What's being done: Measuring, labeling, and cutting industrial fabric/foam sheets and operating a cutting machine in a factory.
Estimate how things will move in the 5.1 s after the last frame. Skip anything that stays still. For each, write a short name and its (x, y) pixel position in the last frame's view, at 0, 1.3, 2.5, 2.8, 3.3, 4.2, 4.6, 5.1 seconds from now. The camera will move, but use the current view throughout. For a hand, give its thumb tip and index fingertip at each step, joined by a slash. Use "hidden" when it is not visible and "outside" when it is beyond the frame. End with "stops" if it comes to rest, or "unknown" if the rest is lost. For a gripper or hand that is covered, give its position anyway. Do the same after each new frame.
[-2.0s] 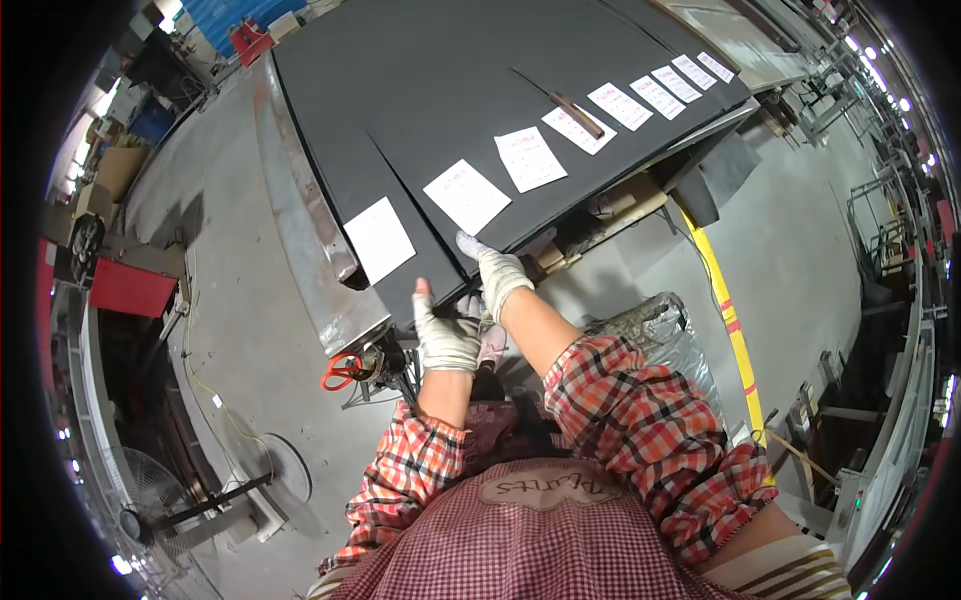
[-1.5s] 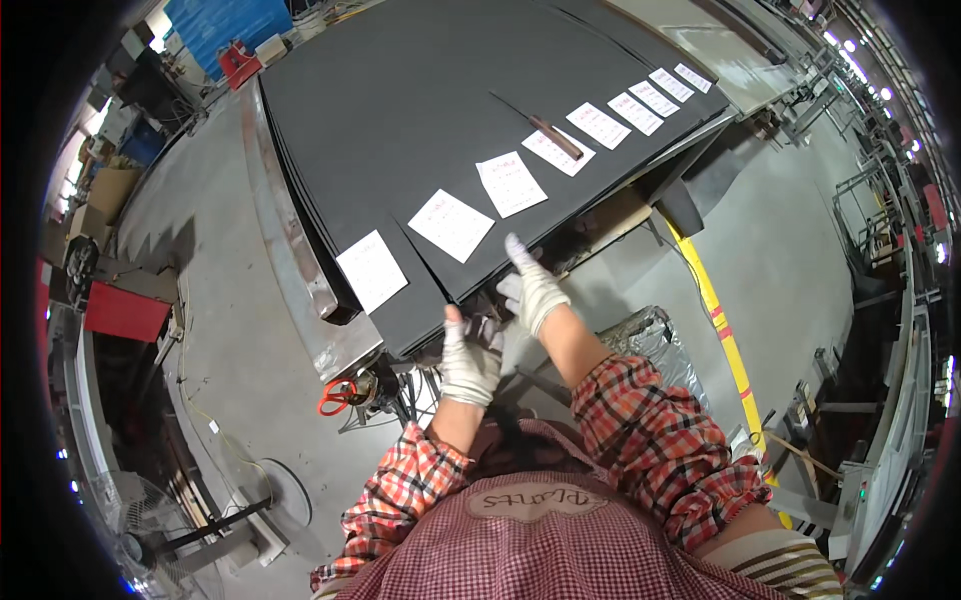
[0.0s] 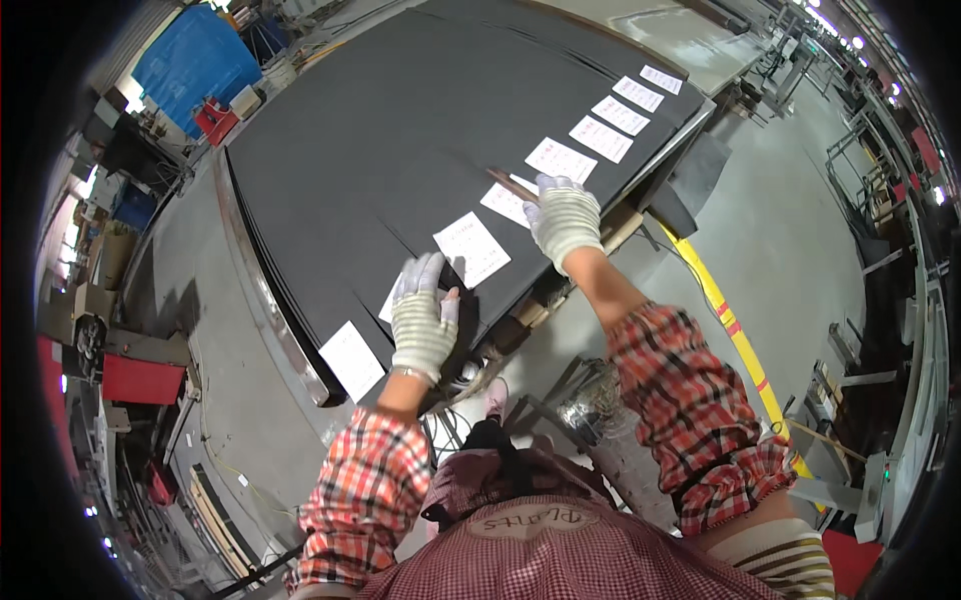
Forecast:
long knife with wooden handle: (499, 177) (509, 356) (548, 382) (580, 317) (549, 287) (589, 160) (556, 137) (537, 150)
right hand: (526, 207)/(542, 195) (550, 398)/(554, 363) (575, 409)/(578, 378) (599, 354)/(605, 320) (565, 318)/(570, 291) (589, 192)/(600, 168) (567, 162)/(572, 142) (628, 249)/(640, 223)

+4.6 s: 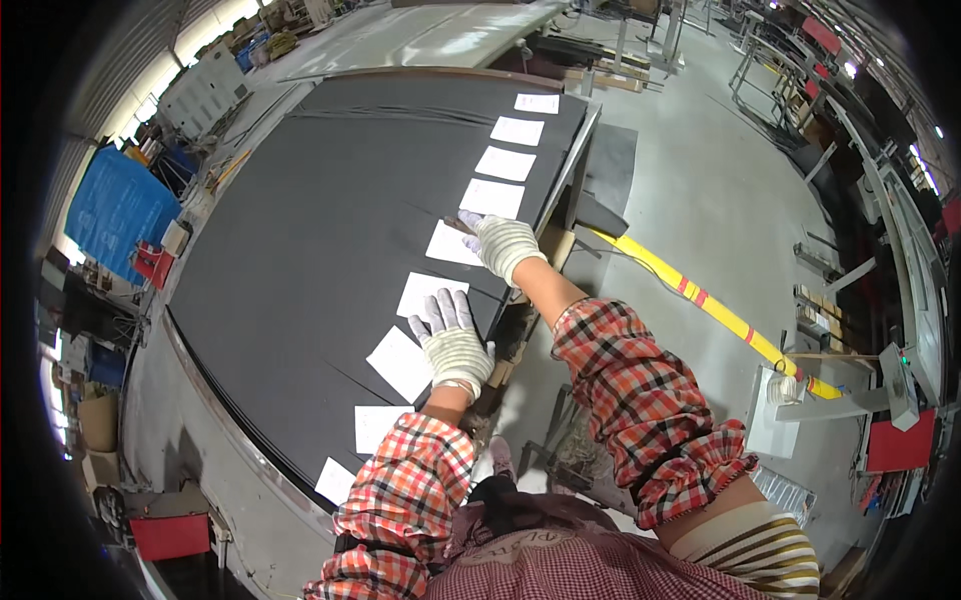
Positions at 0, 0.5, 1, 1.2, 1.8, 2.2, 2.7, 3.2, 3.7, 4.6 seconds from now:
long knife with wooden handle: (451, 222) (436, 243) stops
black foam strip bundle with white label: (332, 477) (332, 477) (332, 477) (332, 477) (350, 478) (387, 505) (426, 512) (426, 510) (416, 520) (416, 520)
plastic-wrapped metal trestle stand: (601, 457) (601, 457) (599, 505) (575, 547) (556, 588) stops
left hand: (490, 345)/(457, 294) (491, 380)/(446, 324) (352, 519)/(324, 504) (362, 515)/(334, 493) (397, 495)/(398, 484) (430, 525)/(424, 511) (458, 519)/(449, 509) (437, 513)/(426, 505) (416, 543)/(405, 525) outside
right hand: (471, 238)/(470, 213) (559, 300)/(563, 269) (591, 421)/(598, 425) (566, 471)/(570, 469) (426, 471)/(443, 461) (473, 490)/(478, 471) (476, 490)/(485, 470) (451, 494)/(459, 471) (496, 530)/(477, 469) outside

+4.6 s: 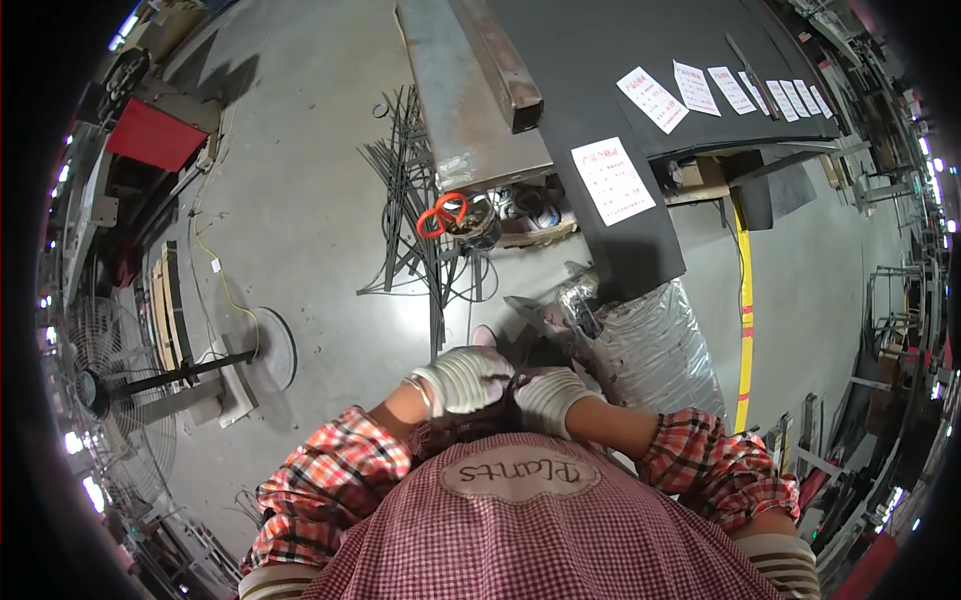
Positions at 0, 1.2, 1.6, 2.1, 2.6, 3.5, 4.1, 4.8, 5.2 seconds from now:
black foam strip bundle with white label: (608, 172) (608, 172) (608, 172) (608, 172) (608, 172) (603, 170) (621, 231) (638, 192) (638, 192)
roll of black tape: hidden (572, 355) (579, 335) (714, 193) (698, 189) (676, 185) (686, 291) (729, 179) (673, 191)
left hand: (497, 391)/(511, 373) (520, 333)/(530, 286) (535, 308)/(545, 292) (545, 235)/(535, 245) (576, 223)/(590, 228) (630, 218)/(613, 172) (633, 309)/(609, 242) (584, 212)/(582, 212) (561, 221)/(575, 241)
right hand: (526, 412)/(529, 406) (608, 405)/(591, 374) (591, 408)/(598, 357) (701, 205)/(683, 193) (623, 243)/(611, 228) (665, 196)/(657, 185) (672, 287)/(676, 281) (731, 223)/(676, 152) (637, 215)/(629, 223)

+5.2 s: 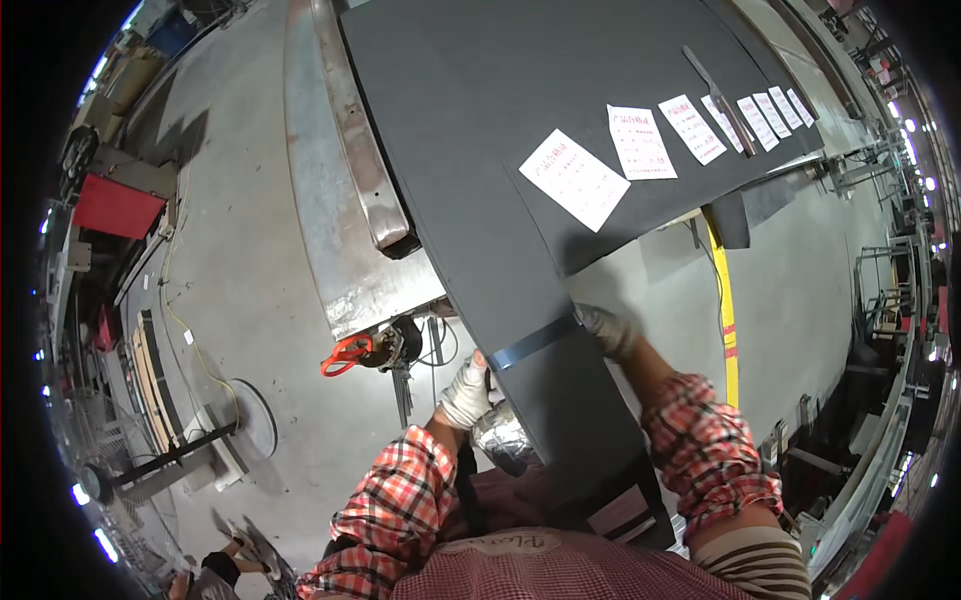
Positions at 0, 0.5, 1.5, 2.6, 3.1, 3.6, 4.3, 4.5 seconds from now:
roll of black tape: (583, 340) (545, 317) (572, 176) hidden hidden hidden hidden hidden
left hand: (472, 344)/(498, 349) (533, 337)/(524, 313) (513, 410)/(506, 358) (674, 552)/(690, 542) (717, 520)/(728, 507) (756, 416)/(748, 406) (843, 269)/(837, 266) (854, 262)/(847, 258)
right hand: (567, 316)/(563, 315) (516, 399)/(544, 308) (520, 303)/(553, 217) (614, 591)/(614, 573) (700, 532)/(698, 518) (763, 451)/(757, 448) (809, 415)/(801, 423) (797, 405)/(790, 410)

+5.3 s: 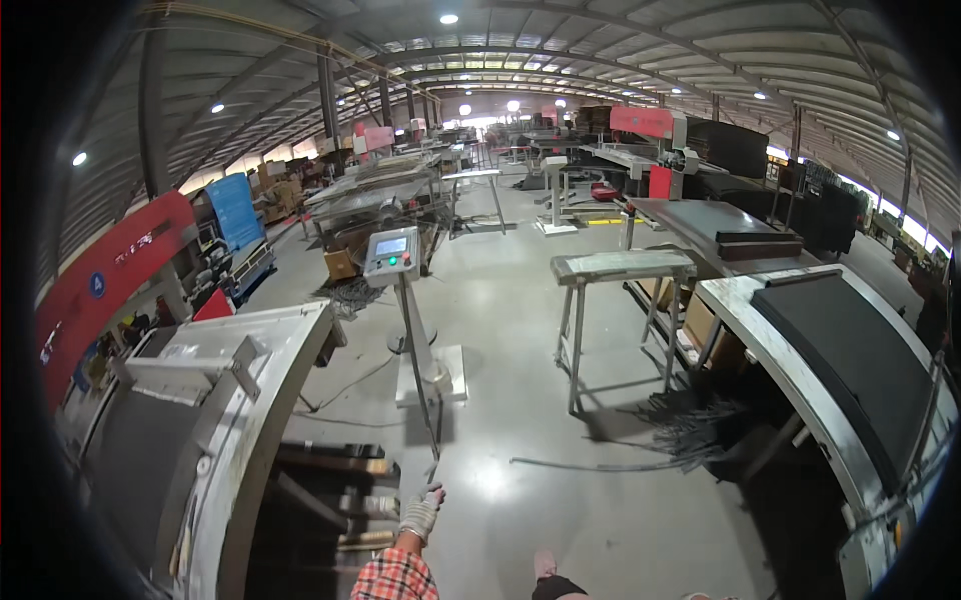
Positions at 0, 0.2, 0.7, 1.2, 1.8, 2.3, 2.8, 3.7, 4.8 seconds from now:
left hand: (439, 495)/(441, 500) (451, 517)/(446, 526) (441, 415)/(434, 420) (489, 317)/(487, 326) (524, 249)/(523, 253) (581, 157)/(590, 160) (601, 207)/(600, 210) (684, 203)/(683, 207) (702, 187)/(699, 192)
right hand: outside (642, 527)/(653, 538) (557, 333)/(565, 326) (584, 265)/(591, 257) (582, 283)/(591, 290) (576, 153)/(575, 148) (620, 143)/(621, 140) (687, 257)/(688, 261) (756, 217)/(754, 222)

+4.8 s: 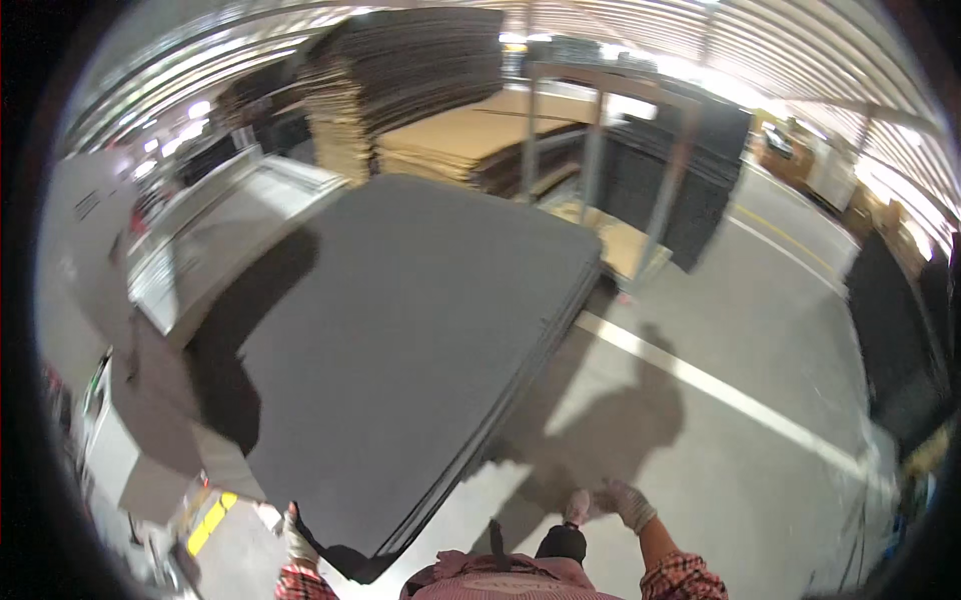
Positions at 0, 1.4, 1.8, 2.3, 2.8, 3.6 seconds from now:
large black foam sheet: (405, 345) (459, 366) (453, 349) (533, 417) (631, 518) outside
left hand: (291, 505)/(300, 495) outside outside outside outside unknown
right hand: (615, 479)/(602, 481) (619, 284)/(631, 280) (616, 275)/(621, 284) (655, 278)/(657, 266) (735, 343)/(721, 328) (692, 308)/(661, 299)

